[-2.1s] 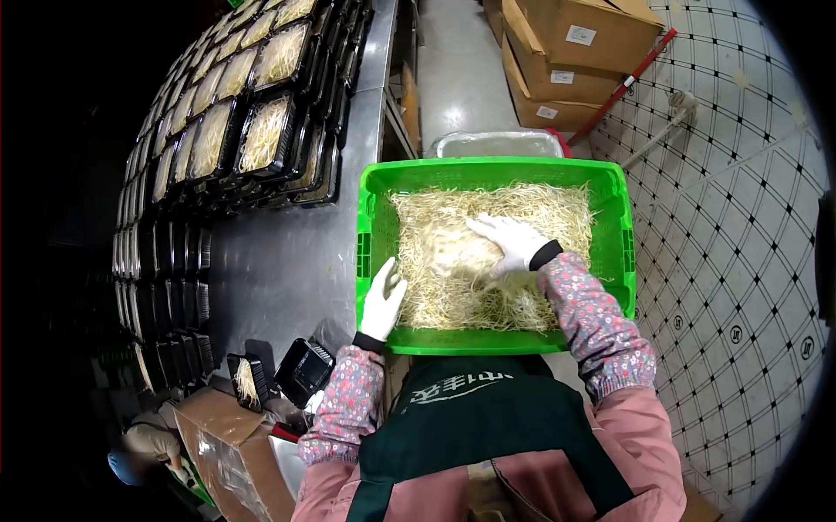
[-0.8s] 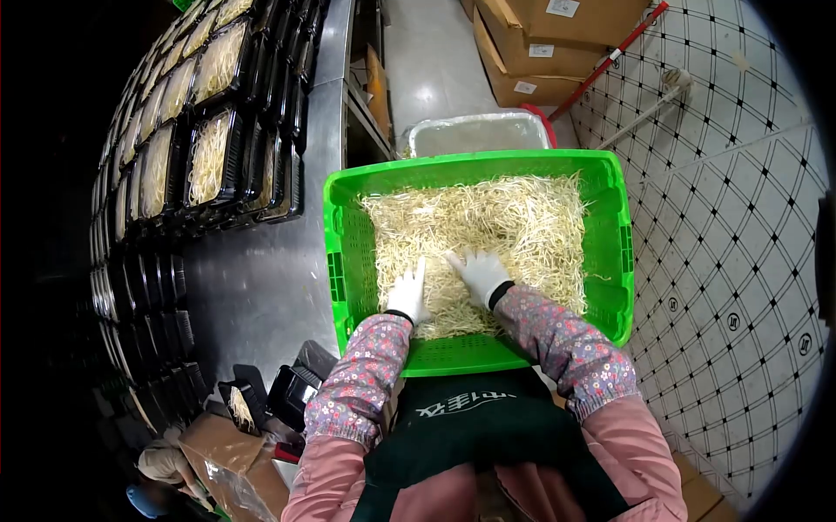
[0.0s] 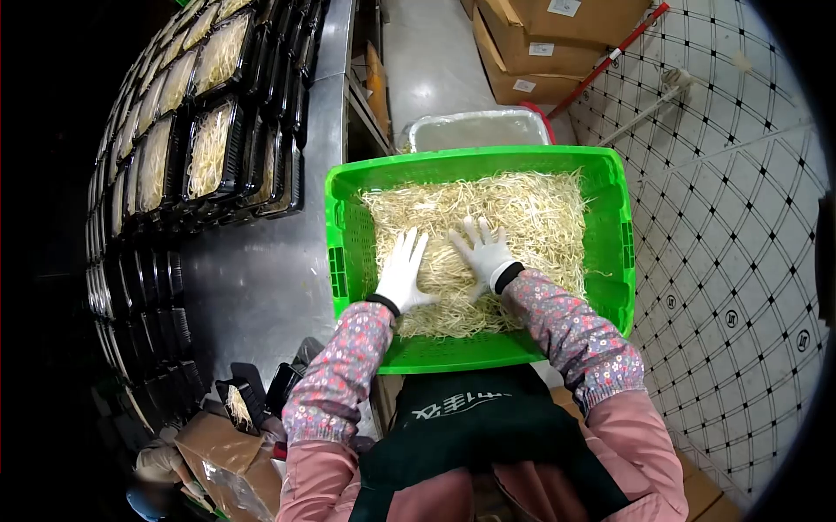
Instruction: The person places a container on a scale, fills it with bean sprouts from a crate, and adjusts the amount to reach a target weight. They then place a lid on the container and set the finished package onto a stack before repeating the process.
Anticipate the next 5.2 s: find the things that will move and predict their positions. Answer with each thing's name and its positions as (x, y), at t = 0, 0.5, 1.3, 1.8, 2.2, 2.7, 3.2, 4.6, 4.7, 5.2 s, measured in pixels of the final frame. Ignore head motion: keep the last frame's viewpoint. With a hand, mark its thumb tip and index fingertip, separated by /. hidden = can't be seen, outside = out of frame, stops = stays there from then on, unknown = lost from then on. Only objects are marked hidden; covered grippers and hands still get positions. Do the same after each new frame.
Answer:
black plastic tray: (285, 386) (285, 386) (301, 386) (303, 388) (302, 378) (290, 378) (286, 404) (314, 499) stops
handful of bean sprouts: hidden hidden hidden hidden (440, 282) (434, 281) (380, 291) (314, 502) stops
left hand: (433, 296)/(424, 233) (426, 294)/(424, 276) (283, 365)/(278, 352) (267, 415)/(256, 417) (285, 413)/(287, 410) (279, 423)/(279, 411) (270, 457)/(260, 448) (312, 520)/(296, 518) stops
right hand: (475, 298)/(451, 233) (512, 236)/(512, 223) (440, 334)/(418, 273) (446, 293)/(431, 230) (449, 306)/(438, 270) (450, 297)/(444, 274) (406, 306)/(385, 271) (322, 515)/(294, 514) (311, 502)/(283, 503) (273, 496)/(271, 488)

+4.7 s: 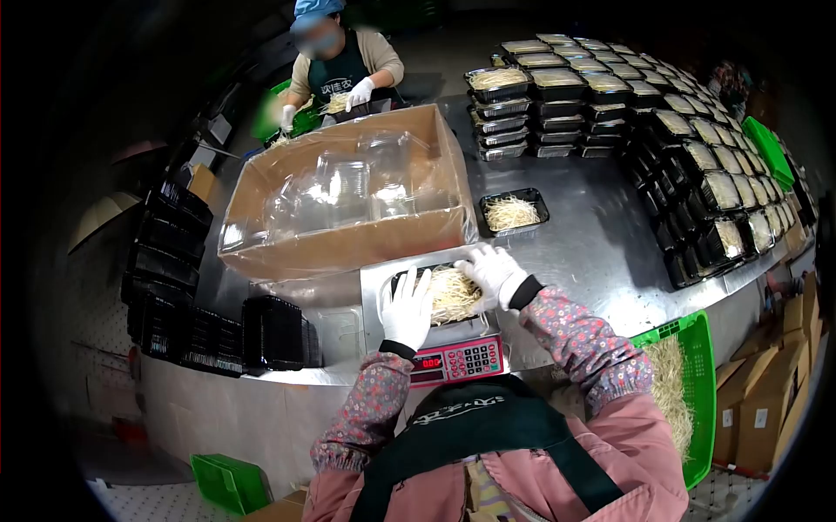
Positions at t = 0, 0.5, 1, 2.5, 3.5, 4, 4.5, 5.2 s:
black tray with a few sprouts: (513, 211) (513, 211) (513, 211) (525, 249) stops
left hand: (430, 298)/(427, 273) (428, 300)/(419, 276) (291, 330)/(280, 315) (365, 339)/(342, 313) (457, 311)/(438, 269) (450, 311)/(437, 267) (384, 299)/(365, 280) (428, 303)/(420, 277)
right hand: (472, 304)/(459, 262) (506, 261)/(510, 260) (564, 261)/(565, 263) (520, 270)/(530, 227) (443, 278)/(442, 257) (476, 252)/(469, 235) (521, 260)/(524, 249) (450, 296)/(437, 265)

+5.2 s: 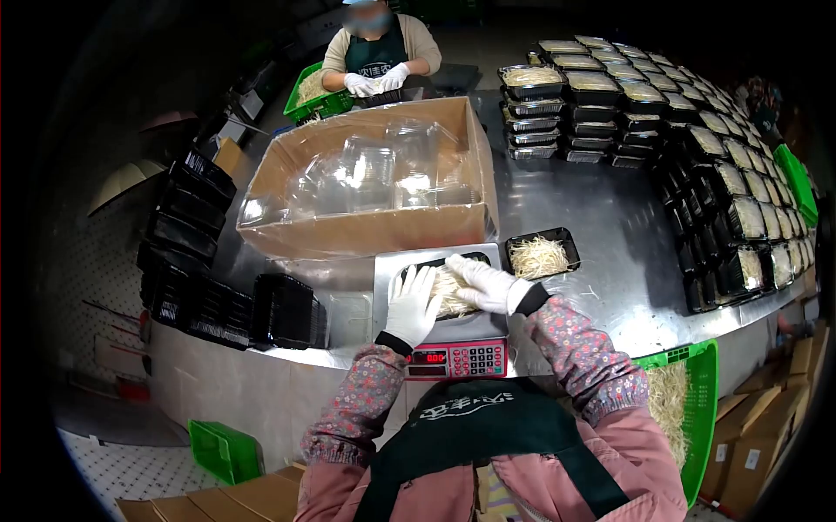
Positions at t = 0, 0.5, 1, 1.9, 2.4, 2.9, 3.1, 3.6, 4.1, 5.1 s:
clear plastic lid: hidden hidden hidden (397, 206) (450, 285) (450, 292) (451, 293) (449, 296) (449, 302) (454, 301)
handful of bean sprouts: (448, 288) (460, 280) (451, 278) (434, 279) (449, 291) (449, 296) (450, 296) stops
left hand: (438, 299)/(433, 271) (450, 290)/(446, 268) (462, 297)/(450, 270) (301, 259)/(358, 248) (410, 270)/(410, 259) (405, 276)/(407, 270) (406, 277)/(408, 270) (405, 285)/(409, 279) (407, 291)/(412, 286) (409, 299)/(410, 293)
right hand: (461, 294)/(452, 261) (462, 311)/(459, 310) (449, 281)/(448, 268) (448, 185)/(429, 192) (486, 255)/(484, 247) (477, 255)/(478, 258) (476, 256)/(477, 265) (472, 260)/(474, 267) (472, 263)/(474, 267) (463, 233)/(477, 248)

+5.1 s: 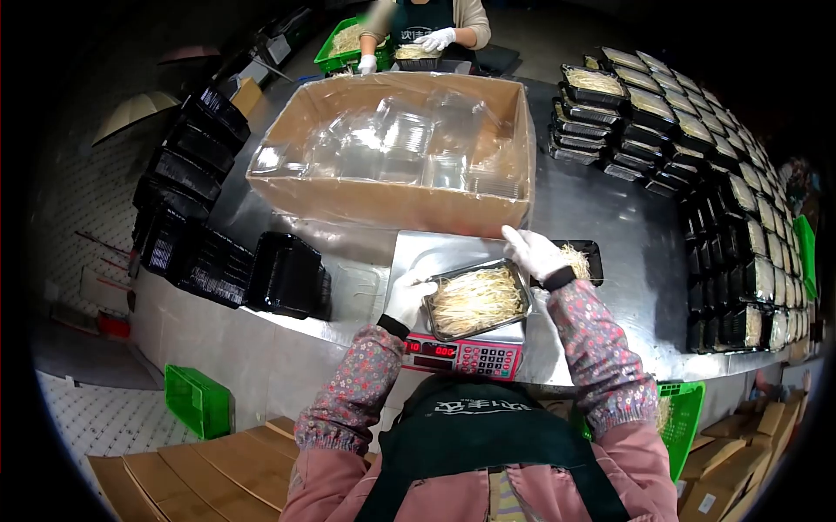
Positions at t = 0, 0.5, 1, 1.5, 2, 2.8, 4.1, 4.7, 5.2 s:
black plastic tray: (477, 299) (476, 300) (476, 304) (476, 300) (477, 289) (467, 273) (478, 282) (468, 282) (469, 283)
clear plastic lid: (477, 298) (476, 299) (476, 302) (476, 298) (477, 287) (467, 271) (478, 281) (468, 281) (470, 282)
handful of bean sprouts: (477, 300) (476, 302) (476, 304) (476, 301) (477, 289) (467, 274) (477, 284) (468, 283) (469, 284)
left hand: (430, 287)/(432, 280) (434, 285)/(436, 279) (450, 251)/(441, 261) (433, 249)/(434, 268) (428, 299)/(424, 298) (461, 317)/(460, 316) (450, 241)/(444, 238) (450, 229)/(438, 243) (418, 279)/(415, 283)
right hand: (505, 231)/(512, 247) (490, 245)/(497, 254) (492, 247)/(500, 252) (511, 221)/(503, 246) (489, 318)/(495, 329) (503, 264)/(502, 277) (520, 235)/(526, 244) (488, 230)/(495, 244) (531, 274)/(532, 283)

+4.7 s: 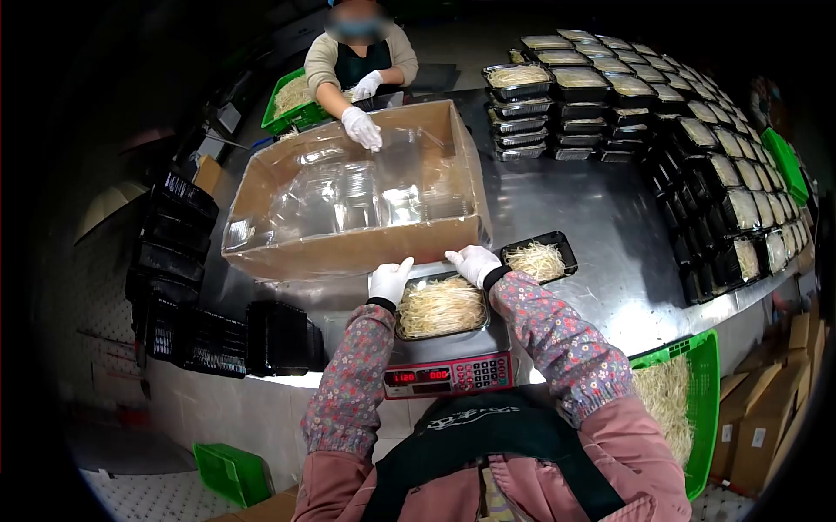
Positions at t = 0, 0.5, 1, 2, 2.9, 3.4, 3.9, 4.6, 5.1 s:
black plastic tray: (441, 305) (441, 307) (441, 306) (436, 312) (495, 292) (734, 268) (756, 248) stops
clear plastic lid: (441, 304) (441, 305) (441, 305) (437, 311) (498, 291) (737, 266) (759, 246) stops
handful of bean sprouts: (441, 307) (441, 308) (440, 307) (436, 313) (496, 292) (736, 268) (758, 247) stops
left hand: (411, 261)/(405, 276) (391, 315)/(391, 319) (414, 336)/(409, 341) (397, 317)/(397, 318) (452, 308)/(453, 306) (646, 322)/(649, 294) (607, 307)/(612, 301) (595, 358)/(602, 351) (666, 398)/(669, 387)
right hand: (445, 253)/(458, 263) (495, 283)/(501, 290) (487, 298)/(493, 303) (448, 271)/(457, 236) (520, 325)/(517, 333) (737, 300)/(739, 305) (760, 261)/(759, 268) (670, 458)/(667, 458) (665, 480)/(673, 483)

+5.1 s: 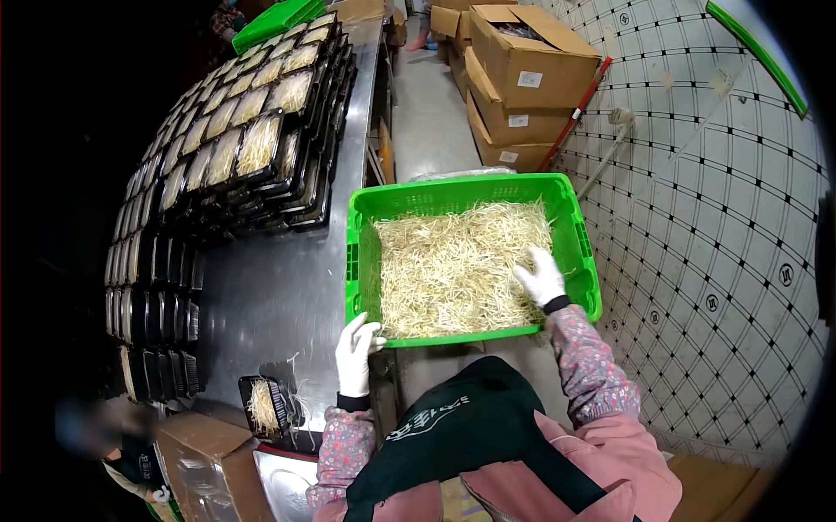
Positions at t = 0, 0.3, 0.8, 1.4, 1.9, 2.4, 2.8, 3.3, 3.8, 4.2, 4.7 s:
left hand: (367, 332)/(363, 317) (400, 301)/(395, 291) (366, 306)/(365, 299) (422, 314)/(424, 269) (407, 292)/(411, 261) (423, 320)/(422, 302) (429, 319)/(416, 292) (422, 310)/(417, 284) (408, 311)/(405, 281) (425, 301)/(435, 265) (423, 290)/(429, 240)
right hand: (517, 269)/(528, 250) (456, 269)/(463, 241) (431, 264)/(422, 250) (487, 296)/(481, 274) (447, 266)/(427, 241) (435, 310)/(434, 289) (430, 292)/(427, 270) (451, 293)/(441, 280) (450, 290)/(440, 270) (443, 264)/(425, 235) (454, 285)/(443, 235)

